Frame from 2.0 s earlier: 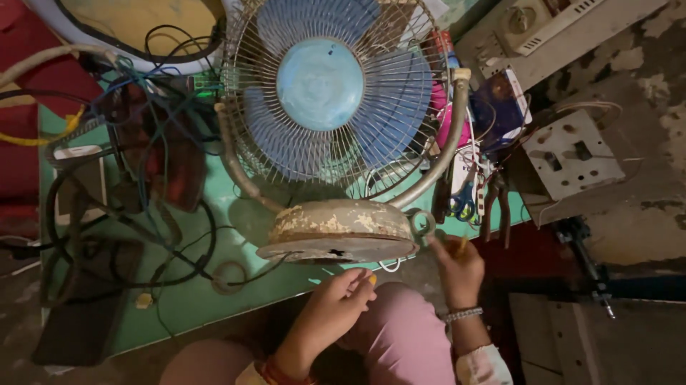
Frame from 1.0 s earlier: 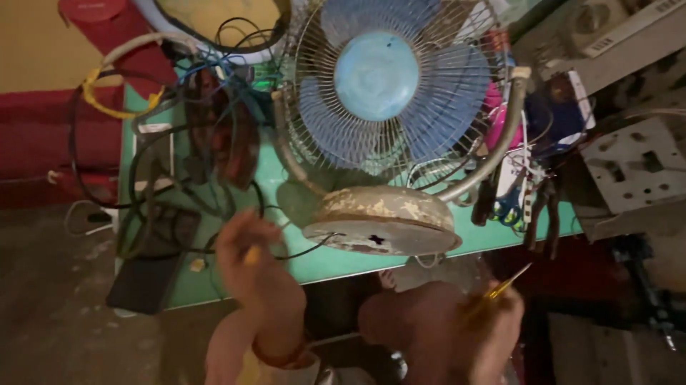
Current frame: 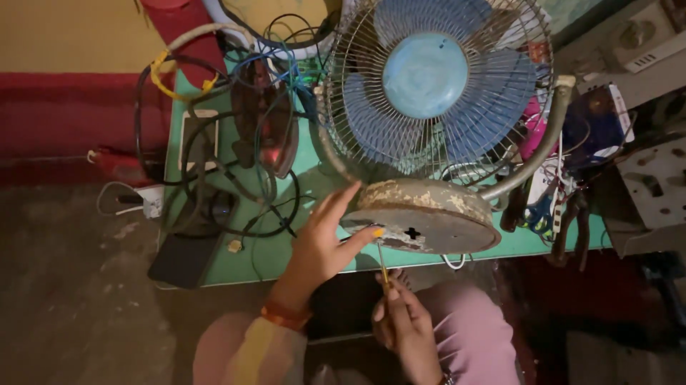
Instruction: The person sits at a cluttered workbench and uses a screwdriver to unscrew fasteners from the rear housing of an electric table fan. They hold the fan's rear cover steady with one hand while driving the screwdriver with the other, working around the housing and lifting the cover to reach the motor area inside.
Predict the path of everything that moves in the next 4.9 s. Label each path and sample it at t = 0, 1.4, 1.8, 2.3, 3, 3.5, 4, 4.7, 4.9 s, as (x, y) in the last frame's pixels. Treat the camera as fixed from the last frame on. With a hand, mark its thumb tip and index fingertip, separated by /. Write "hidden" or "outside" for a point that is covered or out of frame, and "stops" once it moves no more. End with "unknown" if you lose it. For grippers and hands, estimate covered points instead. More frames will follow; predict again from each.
yellow-handled screwdriver: (386, 278) (375, 268) (377, 264) (373, 268) (378, 262) (376, 263) (371, 277) (375, 273) (375, 273)
left hand: (373, 231)/(357, 182) (373, 218)/(362, 185) (371, 219)/(361, 184) (369, 218)/(359, 182) (352, 233)/(328, 204) (371, 248)/(369, 247) (374, 244)/(372, 247) (380, 247)/(371, 255) (380, 247)/(371, 260)
right hand: (392, 295)/(379, 279) (384, 276)/(368, 267) (375, 273)/(373, 274) (384, 272)/(366, 265) (375, 269)/(380, 257) (385, 274)/(373, 276) (390, 276)/(367, 273) (368, 288)/(368, 273) (368, 288)/(367, 270)

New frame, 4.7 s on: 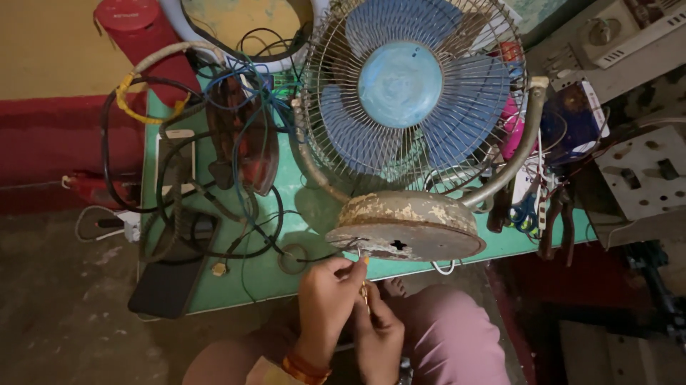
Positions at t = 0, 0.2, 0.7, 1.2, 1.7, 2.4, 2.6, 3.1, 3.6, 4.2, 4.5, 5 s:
left hand: (365, 260)/(357, 268) (365, 261)/(358, 273) (365, 263)/(357, 268) (361, 262)/(357, 267) (364, 262)/(358, 268) (360, 260)/(357, 265) (363, 265)/(358, 267) (366, 261)/(361, 274) (366, 266)/(361, 270) (362, 261)/(361, 271) (363, 261)/(357, 256) (350, 257)/(356, 257)
right hand: (358, 301)/(357, 285) (358, 300)/(356, 281) (384, 293)/(366, 289) (367, 295)/(352, 296) (367, 295)/(359, 288) (363, 301)/(350, 301) (360, 300)/(358, 285) (381, 295)/(365, 299) (356, 304)/(354, 287) (368, 304)/(354, 295) (356, 307)/(354, 292) (357, 297)/(372, 299)

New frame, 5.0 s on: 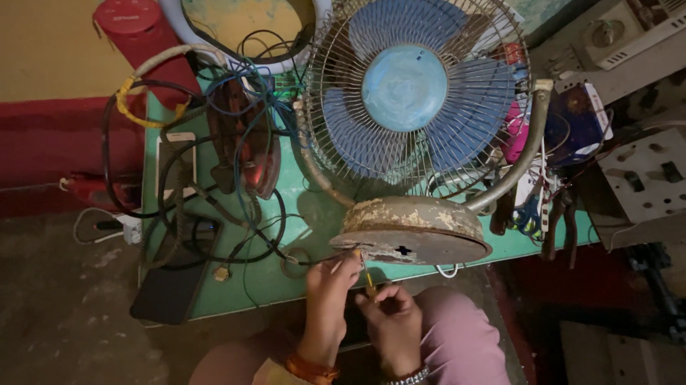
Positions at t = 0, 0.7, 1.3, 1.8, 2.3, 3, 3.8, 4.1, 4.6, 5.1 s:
right hand: (361, 299)/(375, 301) (370, 306)/(385, 306) (372, 305)/(386, 300) (369, 308)/(376, 297) (374, 309)/(379, 296) (367, 308)/(365, 296) (368, 309)/(364, 295) (362, 308)/(369, 291) (381, 296)/(369, 293) (366, 307)/(371, 289)

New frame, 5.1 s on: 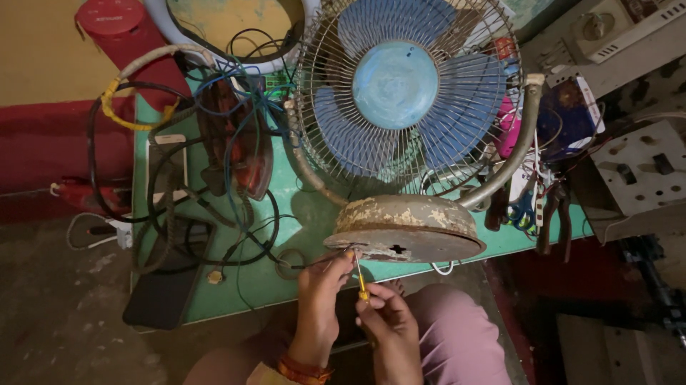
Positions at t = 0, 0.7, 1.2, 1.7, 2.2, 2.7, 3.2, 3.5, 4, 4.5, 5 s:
yellow-handled screwdriver: (362, 289) (374, 299) (413, 318) (410, 290) (406, 286) (423, 306) (500, 233) (480, 200) (547, 280) (484, 294) (490, 299)
round metal cover plate: (405, 246) (405, 246) (403, 250) (399, 254) (399, 247) (396, 245) (396, 245) (391, 249) (389, 249) (405, 251) (404, 252)
small screw: hidden hidden (356, 256) (350, 260) (362, 265) (368, 277) hidden hidden hidden hidden hidden
left hand: (346, 257)/(355, 254) (347, 257)/(353, 256) (349, 262)/(352, 263) (344, 263)/(346, 260) (352, 274)/(354, 272) (367, 287)/(371, 281) (357, 273)/(360, 267) (359, 272)/(361, 265) (381, 290)/(381, 280) (344, 263)/(343, 225) (327, 264)/(340, 235)
right hand: (363, 307)/(368, 288) (374, 316)/(381, 299) (386, 309)/(389, 292) (390, 279)/(386, 268) (387, 274)/(381, 268) (397, 297)/(391, 297) (491, 227)/(492, 219) (475, 206)/(477, 196) (517, 260)/(520, 252) (455, 277)/(480, 256) (465, 277)/(483, 258)

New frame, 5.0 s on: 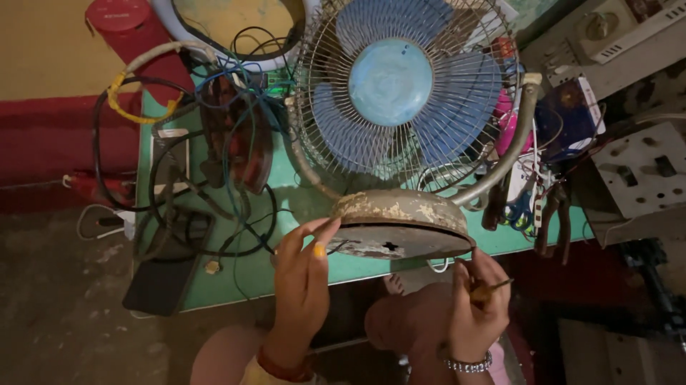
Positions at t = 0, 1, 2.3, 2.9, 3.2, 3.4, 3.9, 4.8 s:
yellow-handled screwdriver: (483, 292) (468, 319) hidden (486, 257) (483, 247) (483, 250) (488, 253) (481, 258)
round metal cover plate: (397, 242) (380, 280) (332, 309) stops
left hand: (319, 250)/(333, 222) (292, 252)/(318, 256) (229, 231)/(266, 238) (333, 225)/(321, 188) (343, 224)/(331, 195) stops
right hand: (459, 270)/(477, 251) (453, 311)/(465, 302) (381, 382)/(372, 359) (466, 248)/(480, 230) (468, 247)/(464, 244) (469, 247)/(465, 247) (476, 250)/(469, 254) (485, 259)/(476, 248)

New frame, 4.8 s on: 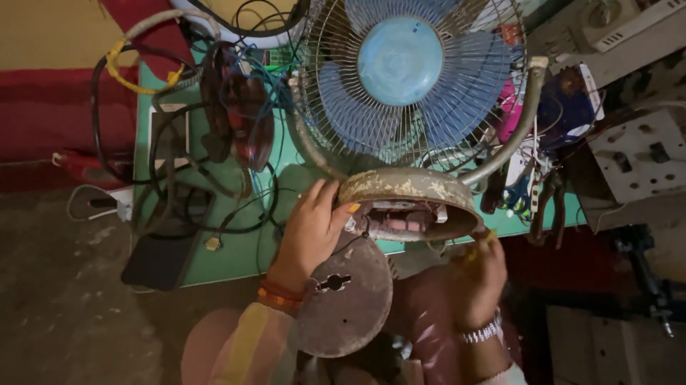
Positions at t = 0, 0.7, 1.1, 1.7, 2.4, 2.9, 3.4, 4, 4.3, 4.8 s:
yellow-handled screwdriver: (485, 242) (501, 263) (507, 251) (408, 300) (450, 281) (437, 284) (444, 280) (574, 271) (554, 263) (542, 264)
round metal cover plate: (339, 296) (339, 296) (339, 296) (349, 292) (377, 285) stops
table fan with blue blades: (402, 98) (405, 93) (408, 92) (407, 89) (409, 90) (405, 90) (405, 92) (408, 90) stops
right hand: (489, 243)/(479, 232) (489, 276)/(494, 253) (507, 263)/(506, 247) (387, 310)/(398, 293) (431, 284)/(439, 278) (427, 291)/(430, 279) (432, 285)/(438, 275) (553, 286)/(565, 274) (555, 273)/(557, 264) (546, 275)/(548, 267)

